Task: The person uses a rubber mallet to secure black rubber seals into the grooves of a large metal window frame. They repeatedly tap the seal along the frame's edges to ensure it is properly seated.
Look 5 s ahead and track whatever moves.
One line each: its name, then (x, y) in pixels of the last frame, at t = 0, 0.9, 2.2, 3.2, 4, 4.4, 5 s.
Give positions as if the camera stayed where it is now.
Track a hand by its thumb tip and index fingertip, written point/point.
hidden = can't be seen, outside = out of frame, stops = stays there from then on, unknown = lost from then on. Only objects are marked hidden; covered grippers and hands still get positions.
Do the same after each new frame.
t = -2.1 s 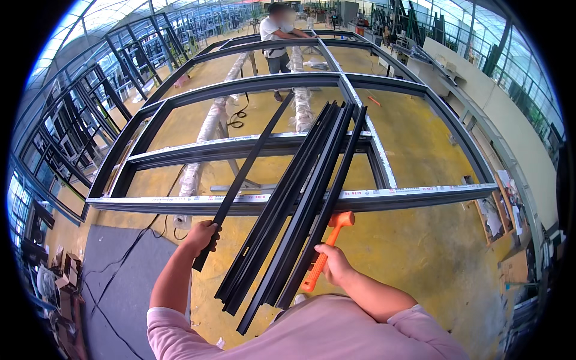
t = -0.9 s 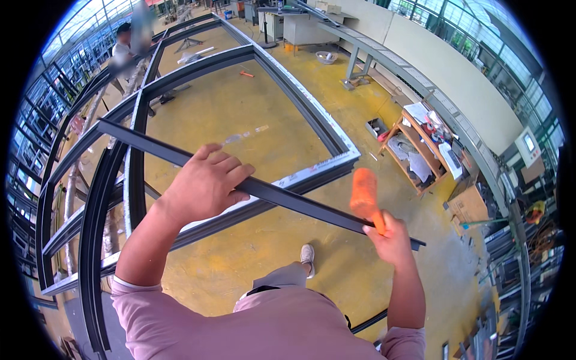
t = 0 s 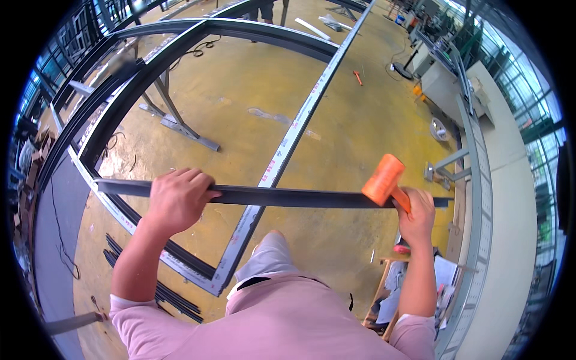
orange rubber mallet: (393, 189) (292, 79) (295, 107) (298, 103) (315, 59) (306, 58) (319, 69)
long black seal strip: (270, 196) (261, 151) (291, 109) (296, 116) (300, 108) stops
left hand: (217, 194)/(205, 190) (250, 173)/(248, 179) (261, 195)/(257, 197) (291, 143)/(288, 159) (290, 144)/(292, 159) stops
right hand: (397, 201)/(402, 193) (306, 72)/(297, 67) (304, 96)/(303, 99) (311, 93)/(310, 93) (324, 49)/(316, 53) (311, 48)/(309, 53) (319, 60)/(322, 64)

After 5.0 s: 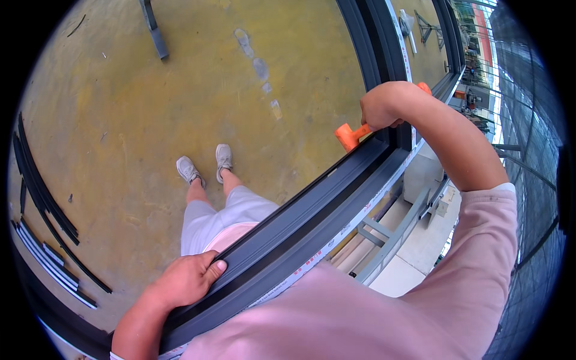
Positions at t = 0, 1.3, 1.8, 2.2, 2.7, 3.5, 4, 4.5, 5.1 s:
orange rubber mallet: (363, 130) (376, 128) (377, 82) (283, 194) (152, 231) (84, 285) (111, 324) (236, 324) (248, 241)
long black seal strip: (270, 223) (270, 223) (273, 222) (250, 245) (170, 303) (145, 320) (141, 333) (168, 335) hidden
left hand: (223, 263)/(215, 267) (224, 262)/(215, 264) (228, 262)/(217, 262) (228, 260)/(216, 262) outside (145, 312)/(140, 305) (138, 316)/(128, 301) (112, 319)/(102, 313) (197, 258)/(200, 250)
right hand: (378, 127)/(373, 127) (407, 141)/(388, 123) (406, 113)/(392, 88) (325, 189)/(298, 179) (192, 248)/(163, 219) (96, 306)/(82, 266) (123, 331)/(104, 308) (284, 335)/(238, 309) (258, 248)/(257, 242)

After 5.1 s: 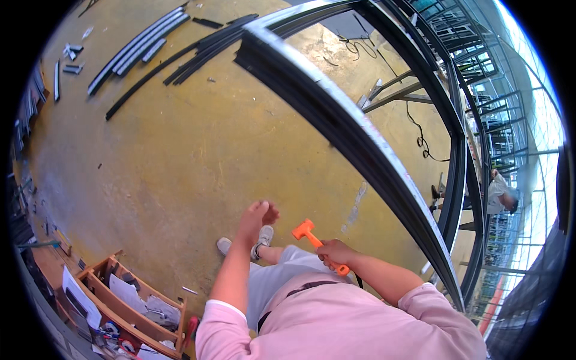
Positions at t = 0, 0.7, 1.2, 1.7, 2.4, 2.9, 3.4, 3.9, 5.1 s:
orange rubber mallet: (315, 241) (289, 188) (372, 124) (430, 56) (453, 143) (428, 157) (436, 144) (434, 132) (431, 133)
long black seal strip: hidden hidden hidden (409, 20) (387, 38) (379, 85) (389, 75) (410, 95) (406, 96)
left hand: (263, 204)/(270, 205) (254, 233)/(255, 233) (302, 160)/(300, 162) (394, 22)/(392, 22) (381, 5)/(384, 12) (376, 59)/(376, 66) (374, 47)/(372, 53) (368, 36)/(368, 42) (357, 31)/(358, 35)
right hand: (316, 252)/(314, 251) (295, 193)/(291, 193) (377, 130)/(373, 127) (432, 67)/(434, 63) (449, 144)/(454, 143) (419, 151)/(418, 152) (431, 136)/(431, 138) (429, 123)/(430, 125) (433, 126)/(431, 125)

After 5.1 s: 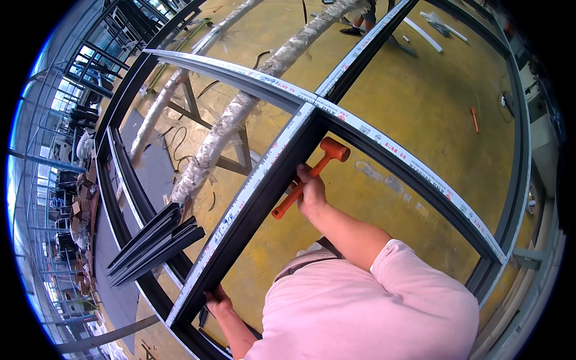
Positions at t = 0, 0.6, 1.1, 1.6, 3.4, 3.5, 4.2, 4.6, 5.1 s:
orange rubber mallet: (315, 171) (316, 169) (323, 159) (326, 128) (190, 318) (191, 317) (179, 313) (230, 335) (218, 331)
long black seal strip: (259, 214) (259, 215) (247, 239) (232, 245) (209, 276) (209, 278) (210, 281) (221, 299) (219, 278)
left hand: (201, 289)/(202, 281) (203, 290)/(204, 281) (206, 289)/(207, 275) (200, 296)/(189, 284) (199, 280)/(198, 272) (199, 281)/(198, 273) (199, 283)/(199, 277) (197, 293)/(192, 286) (197, 277)/(194, 273)
right hand: (301, 165)/(299, 164) (300, 163)/(300, 160) (311, 150)/(307, 151) (321, 115)/(315, 116) (174, 315)/(179, 319) (174, 315)/(180, 319) (166, 311)/(167, 316) (211, 330)/(207, 330) (200, 330)/(192, 324)

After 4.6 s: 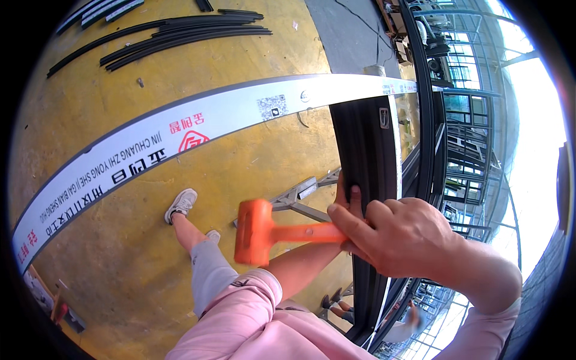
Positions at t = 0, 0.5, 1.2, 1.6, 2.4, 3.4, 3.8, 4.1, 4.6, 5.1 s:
orange rubber mallet: (297, 233) (302, 186) (331, 296) (356, 305) (350, 336) (325, 343) (319, 340) (323, 328) (346, 332) (346, 331)
long black seal strip: (363, 270) (362, 253) (327, 198) (316, 212) (319, 244) (308, 224) stops
left hand: (358, 184)/(357, 166) (358, 187)/(355, 170) (332, 120)/(345, 123) (328, 115)/(352, 118) (350, 248)/(365, 237) (333, 228)/(325, 224) (296, 87)/(294, 94) (281, 58)/(285, 65) (296, 56)/(292, 62) (299, 60)/(300, 64)
right hand: (356, 240)/(346, 203) (363, 199)/(372, 178) (356, 311)/(360, 293) (363, 325)/(370, 317) (352, 345)/(359, 345) (330, 353)/(335, 354) (323, 355)/(329, 355) (321, 346)/(319, 341) (343, 338)/(337, 332) (343, 335)/(337, 330)

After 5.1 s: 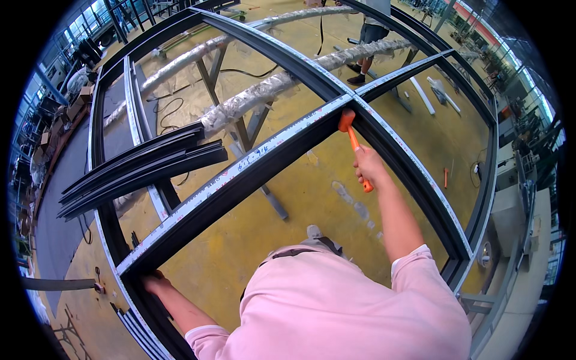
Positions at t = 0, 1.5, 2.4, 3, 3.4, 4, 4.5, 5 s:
orange rubber mallet: (354, 142) (327, 182) hidden hidden (345, 250) (331, 261) (260, 278) (219, 317)
left hand: (136, 272)/(138, 265) (140, 275)/(141, 270) (140, 275)/(141, 268) (153, 276)/(158, 272) (217, 274)/(220, 274) (214, 313)/(212, 314) (219, 312)/(219, 312) (202, 314)/(203, 314)
right hand: (357, 148)/(352, 153) (338, 198)/(333, 193) (350, 264)/(353, 268) (353, 253)/(356, 255) (355, 257)/(357, 258) (329, 265)/(330, 267) (264, 290)/(265, 283) (220, 325)/(221, 326)

